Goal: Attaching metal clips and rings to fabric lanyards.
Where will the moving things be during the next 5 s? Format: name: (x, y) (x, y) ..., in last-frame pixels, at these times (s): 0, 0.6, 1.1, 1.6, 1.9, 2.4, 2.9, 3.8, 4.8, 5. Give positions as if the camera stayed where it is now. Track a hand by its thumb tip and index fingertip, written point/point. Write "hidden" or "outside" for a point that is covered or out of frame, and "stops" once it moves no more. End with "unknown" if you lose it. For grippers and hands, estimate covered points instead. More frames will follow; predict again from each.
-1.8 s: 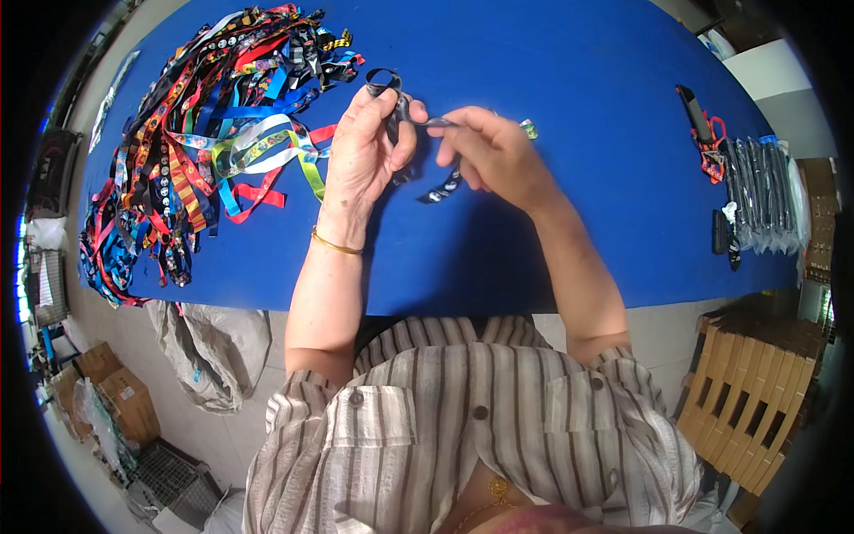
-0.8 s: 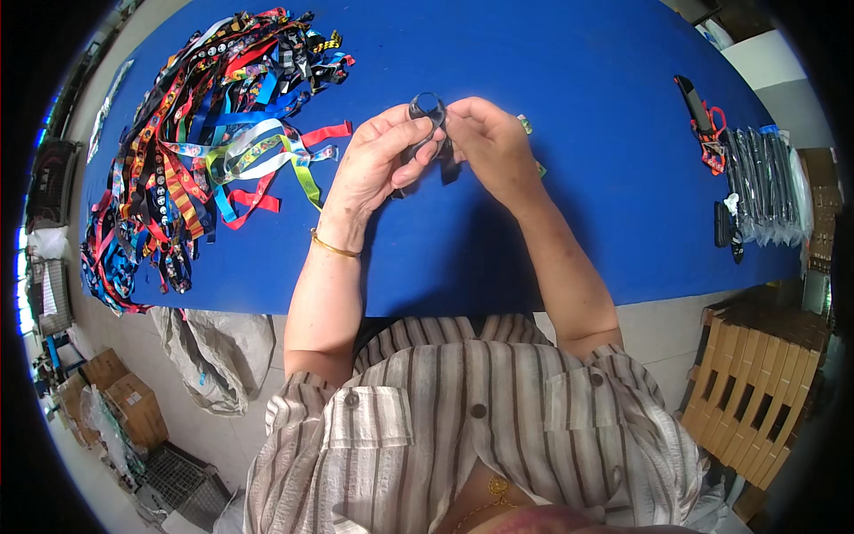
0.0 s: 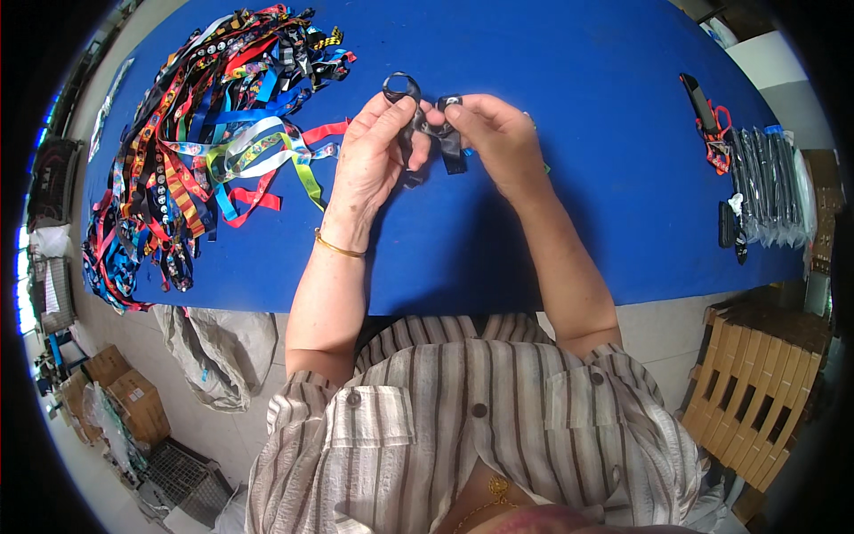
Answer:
black lanyard strap with white print: (422, 123) (421, 117) (410, 115) (417, 115) (428, 125) (426, 118) (424, 117) (434, 118) (446, 132) (451, 138)
left hand: (407, 99)/(423, 104) (389, 96)/(407, 95) (379, 91)/(402, 94) (398, 99)/(420, 100) (408, 104)/(429, 102) (417, 107)/(434, 109) (401, 93)/(419, 95) (412, 101)/(432, 107) (442, 120)/(440, 122) (449, 124)/(445, 125)
right hand: (452, 108)/(445, 110) (467, 98)/(467, 100) (461, 104)/(444, 102) (453, 107)/(448, 120) (455, 109)/(443, 116) (443, 115)/(431, 115) (460, 96)/(454, 87) (467, 103)/(458, 96) (470, 100)/(464, 109) (456, 113)/(454, 122)

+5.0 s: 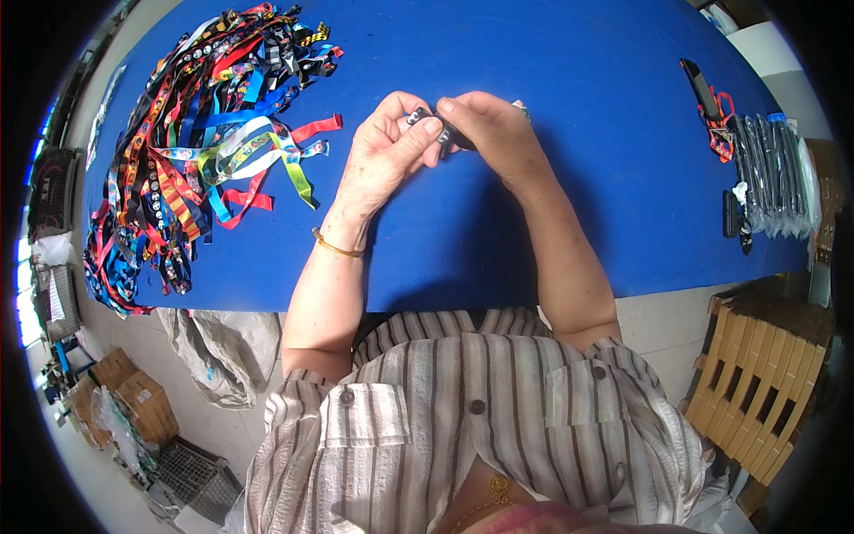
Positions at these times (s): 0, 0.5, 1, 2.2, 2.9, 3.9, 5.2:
black lanyard strap with white print: (440, 129) (421, 125) (425, 119) (426, 118) (433, 129) stops
left hand: (436, 115)/(433, 117) (420, 108)/(423, 119) (420, 124)/(402, 126) (427, 124)/(415, 128) (427, 134)/(405, 130) (434, 132)/(414, 132) (428, 135)/(423, 139)
right hand: (445, 104)/(444, 113) (445, 123)/(445, 115) (442, 132)/(443, 120) (443, 122)/(440, 108) (447, 131)/(446, 120) (450, 135)/(446, 113) (443, 119)/(440, 122)

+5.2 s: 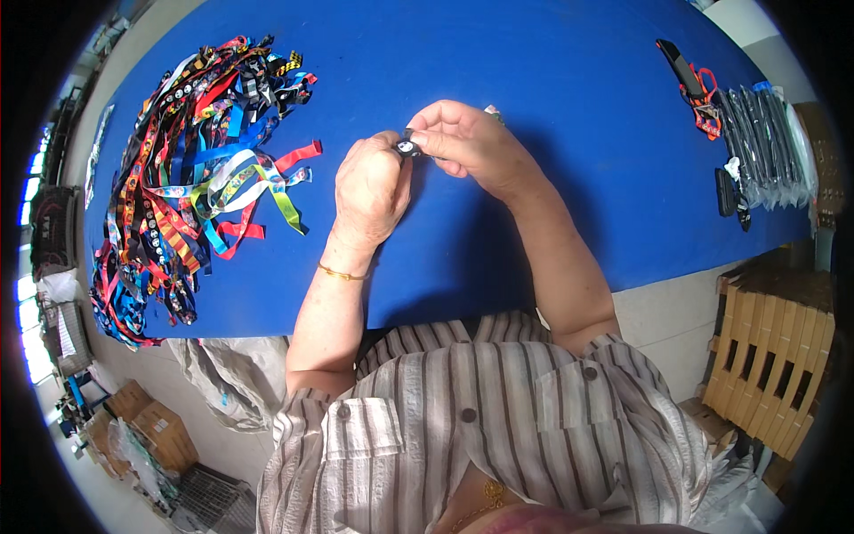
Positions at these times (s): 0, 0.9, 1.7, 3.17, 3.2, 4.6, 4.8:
black lanyard strap with white print: (407, 146) (414, 128) (407, 141) (420, 165) (420, 166) (407, 133) (404, 130)
left hand: (403, 151)/(397, 157) (408, 144)/(399, 133) (397, 135)/(395, 111) (410, 161)/(418, 156) (410, 161)/(417, 156) (380, 126)/(378, 125) (379, 121)/(395, 121)
right hand: (414, 135)/(413, 138) (435, 104)/(445, 108) (416, 129)/(423, 125) (428, 145)/(425, 143) (427, 144)/(425, 143) (426, 114)/(424, 112) (425, 113)/(423, 114)

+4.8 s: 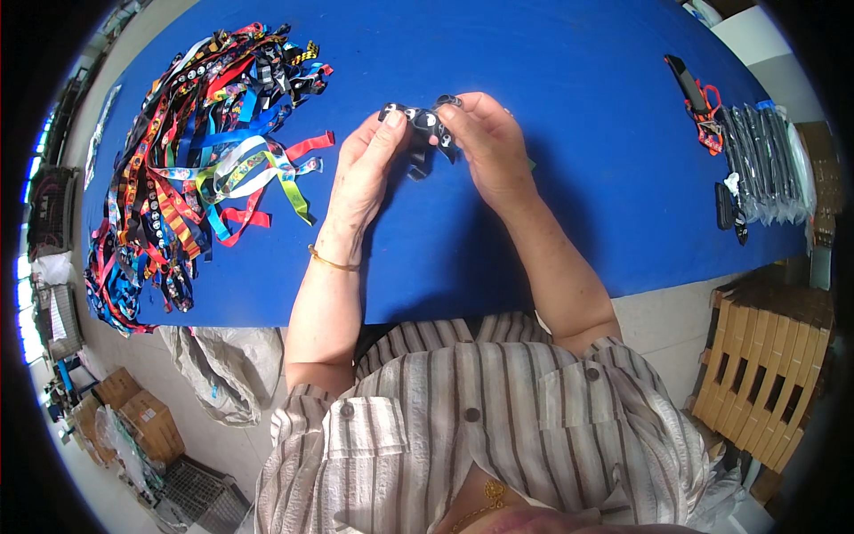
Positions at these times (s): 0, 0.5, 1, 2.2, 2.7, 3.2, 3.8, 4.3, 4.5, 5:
black lanyard strap with white print: (422, 125) (421, 136) (422, 137) (422, 134) (423, 134) (427, 119) (431, 141) (442, 154) (439, 149) (424, 133)
left hand: (398, 114)/(413, 116) (414, 122)/(425, 120) (408, 121)/(414, 138) (404, 119)/(416, 138) (403, 122)/(421, 126) (417, 130)/(412, 117) (420, 137)/(428, 144) (440, 152)/(443, 162) (437, 148)/(437, 158) (417, 129)/(424, 136)
right hand: (443, 110)/(440, 112) (437, 117)/(435, 117) (438, 120)/(431, 120) (435, 119)/(434, 121) (437, 112)/(436, 124) (439, 114)/(442, 119) (458, 103)/(453, 103) (432, 126)/(429, 135) (437, 117)/(432, 125) (437, 119)/(441, 119)

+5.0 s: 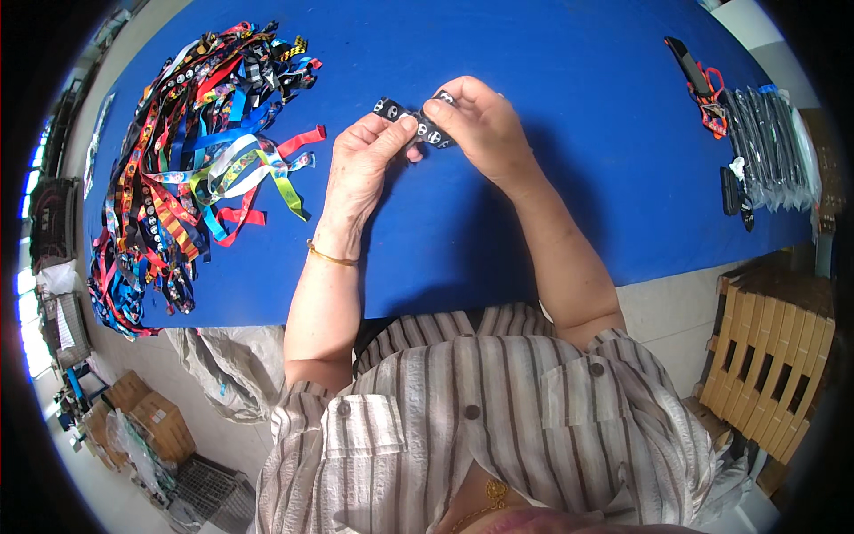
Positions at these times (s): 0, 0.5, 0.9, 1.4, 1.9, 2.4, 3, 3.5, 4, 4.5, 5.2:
black lanyard strap with white print: (416, 123) (414, 118) (457, 109) (465, 115) (469, 116) (471, 120) (471, 123) (474, 126) (476, 128) (476, 129) (483, 128)
stack of green and blue ribbon bows: (482, 110) (482, 110) (482, 110) (482, 110) (482, 110) (503, 103) (491, 106) (496, 104) (500, 109) (500, 111) (511, 110)
left hand: (409, 119)/(416, 125) (410, 123)/(414, 127) (446, 108)/(444, 117) (460, 112)/(446, 123) (463, 114)/(448, 126) (457, 116)/(446, 122) (469, 132)/(460, 92) (476, 132)/(468, 108) (475, 130)/(464, 121) (475, 131)/(464, 126) (474, 131)/(464, 118)
right hand: (429, 108)/(433, 107) (424, 118)/(432, 117) (468, 101)/(476, 105) (478, 117)/(494, 121) (479, 123)/(506, 134) (479, 124)/(499, 105) (481, 128)/(492, 108) (479, 126)/(482, 96) (481, 124)/(486, 111) (487, 127)/(492, 106) (486, 131)/(489, 114)

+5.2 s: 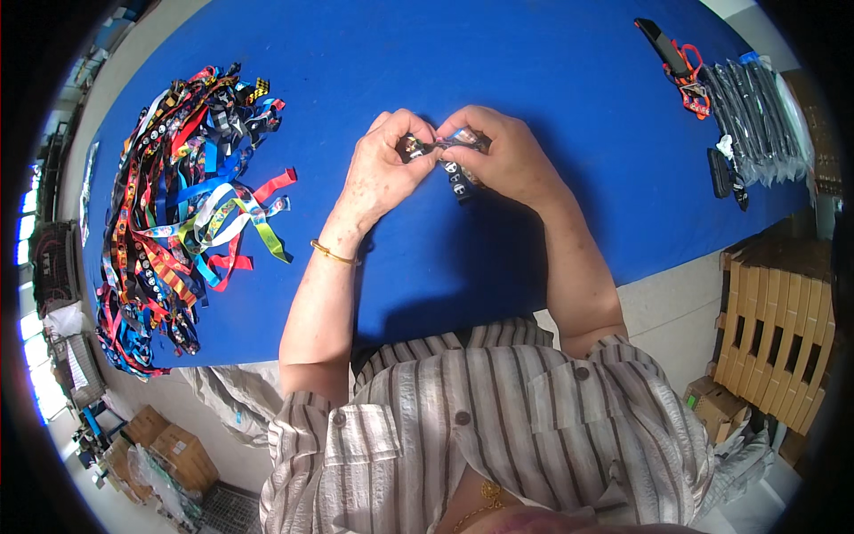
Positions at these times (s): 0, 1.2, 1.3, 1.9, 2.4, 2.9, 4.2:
black lanyard strap with white print: (444, 150) (451, 112) (451, 108) (448, 109) (444, 103) (547, 66) outside
stack of green and blue ribbon bows: (456, 139) (442, 109) (442, 106) (446, 110) (448, 99) (557, 41) outside
left hand: (437, 153)/(425, 142) (404, 116)/(404, 109) (402, 114)/(403, 107) (395, 109)/(400, 112) (395, 105)/(399, 110) (493, 9)/(494, 11) outside
right hand: (447, 153)/(448, 135) (459, 111)/(460, 98) (458, 107)/(459, 94) (451, 108)/(452, 92) (449, 103)/(450, 88) (547, 71)/(552, 64) outside

